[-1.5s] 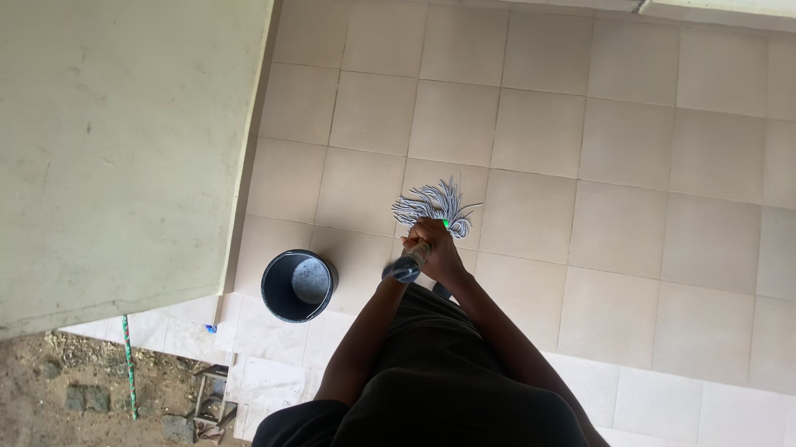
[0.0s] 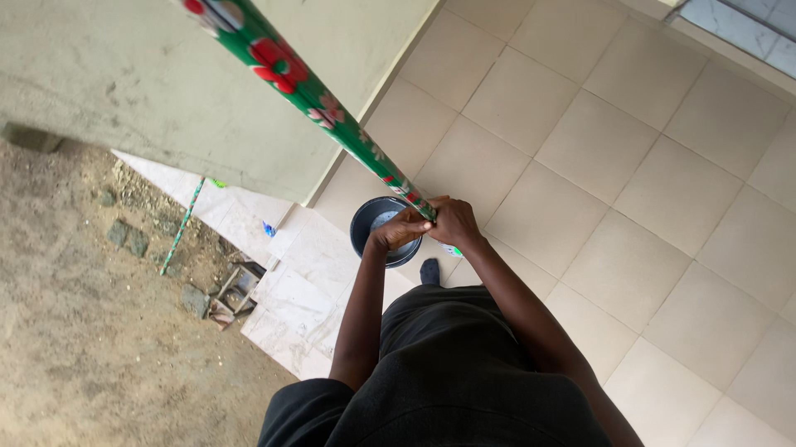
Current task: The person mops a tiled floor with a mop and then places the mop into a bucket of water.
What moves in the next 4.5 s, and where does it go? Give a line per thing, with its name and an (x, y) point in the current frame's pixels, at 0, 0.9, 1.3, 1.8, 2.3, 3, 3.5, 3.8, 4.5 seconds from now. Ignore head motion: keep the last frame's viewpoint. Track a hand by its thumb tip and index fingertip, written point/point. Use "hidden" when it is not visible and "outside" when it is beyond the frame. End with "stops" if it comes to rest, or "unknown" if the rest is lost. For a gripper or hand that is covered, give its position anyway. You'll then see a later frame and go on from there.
string mop with green floral handle: (417, 202) (352, 286) (333, 308) (301, 293) (315, 262) (325, 257) (348, 217) (341, 208) (311, 203)
left hand: (432, 226)/(439, 203) (367, 262)/(380, 265) (347, 293)/(353, 293) (321, 280)/(320, 277) (341, 261)/(340, 261) (348, 248)/(347, 249) (358, 222)/(352, 226) (349, 218)/(343, 225) (335, 215)/(337, 214)
right hand: (427, 221)/(428, 211) (413, 288)/(406, 254) (381, 275)/(382, 266) (335, 277)/(334, 270) (348, 272)/(345, 262) (354, 252)/(348, 250) (357, 243)/(360, 228) (348, 229)/(351, 221) (339, 244)/(349, 242)

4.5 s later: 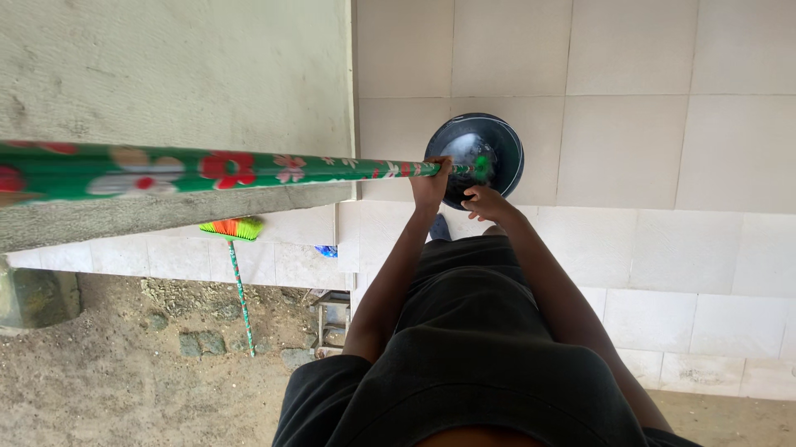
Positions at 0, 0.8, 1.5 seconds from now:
string mop with green floral handle: (410, 169) (436, 252) (447, 259)
left hand: (452, 161)/(452, 160) (474, 222)/(464, 210) (467, 229)/(458, 231)
right hand: (465, 202)/(468, 194) (450, 200)/(455, 207) (465, 201)/(464, 212)

